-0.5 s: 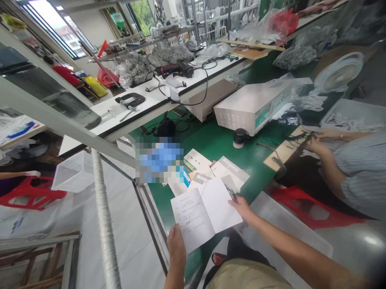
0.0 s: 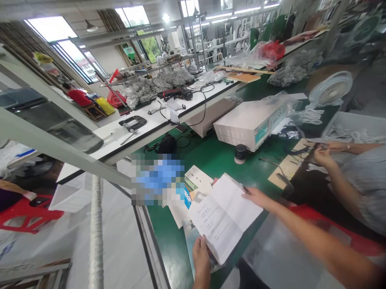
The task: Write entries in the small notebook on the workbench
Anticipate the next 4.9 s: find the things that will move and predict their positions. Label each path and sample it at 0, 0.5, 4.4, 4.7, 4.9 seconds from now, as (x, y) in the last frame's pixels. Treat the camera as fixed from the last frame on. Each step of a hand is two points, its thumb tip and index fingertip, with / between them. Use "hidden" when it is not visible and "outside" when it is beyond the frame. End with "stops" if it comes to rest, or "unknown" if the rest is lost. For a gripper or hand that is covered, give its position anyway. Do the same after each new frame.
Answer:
small gray and white notebook: (226, 217) (212, 196) hidden (223, 200) (221, 202)
black pen with clear barrel: (247, 190) (218, 169) hidden (249, 183) (240, 196)
left hand: (206, 232)/(207, 237) (207, 214)/(207, 221) unknown
right hand: (240, 196)/(241, 198) (220, 175)/(221, 174) unknown

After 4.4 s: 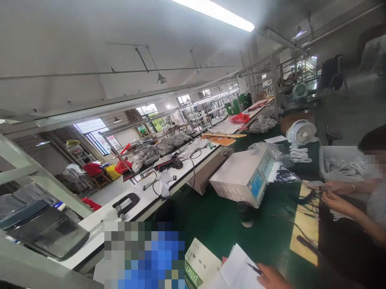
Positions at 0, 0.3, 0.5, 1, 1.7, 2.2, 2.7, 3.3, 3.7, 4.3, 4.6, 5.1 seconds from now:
black pen with clear barrel: hidden (266, 263) outside outside outside outside outside stops

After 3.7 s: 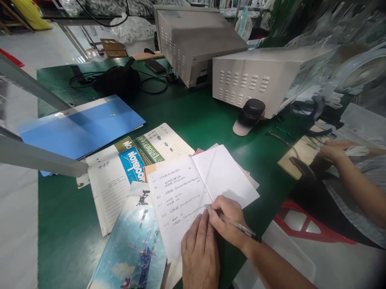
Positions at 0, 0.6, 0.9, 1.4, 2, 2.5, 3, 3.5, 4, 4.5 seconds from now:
black pen with clear barrel: (235, 224) (233, 223) (232, 223) (234, 223) (236, 222) (235, 223) (235, 221) (236, 221) (237, 222) (239, 212)
right hand: (211, 207)/(214, 215) (210, 208)/(212, 214) (210, 206)/(213, 214) (211, 207)/(214, 215) (213, 205)/(217, 213) (211, 205)/(215, 213) (213, 205)/(217, 213) (213, 205)/(216, 212) (214, 205)/(218, 212) (219, 202)/(225, 210)

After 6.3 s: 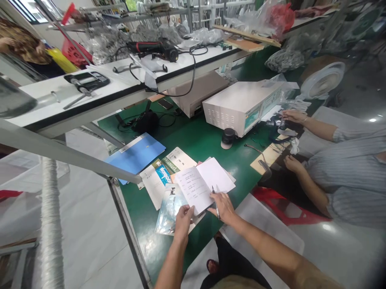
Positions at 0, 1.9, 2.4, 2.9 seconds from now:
small gray and white notebook: (204, 184) (202, 193) (182, 198) (185, 193)
black pen with clear barrel: (216, 204) (215, 219) (205, 211) (204, 183)
right hand: (210, 209)/(210, 198) (212, 218)/(203, 215) (199, 217)/(198, 201) (211, 184)/(201, 180)

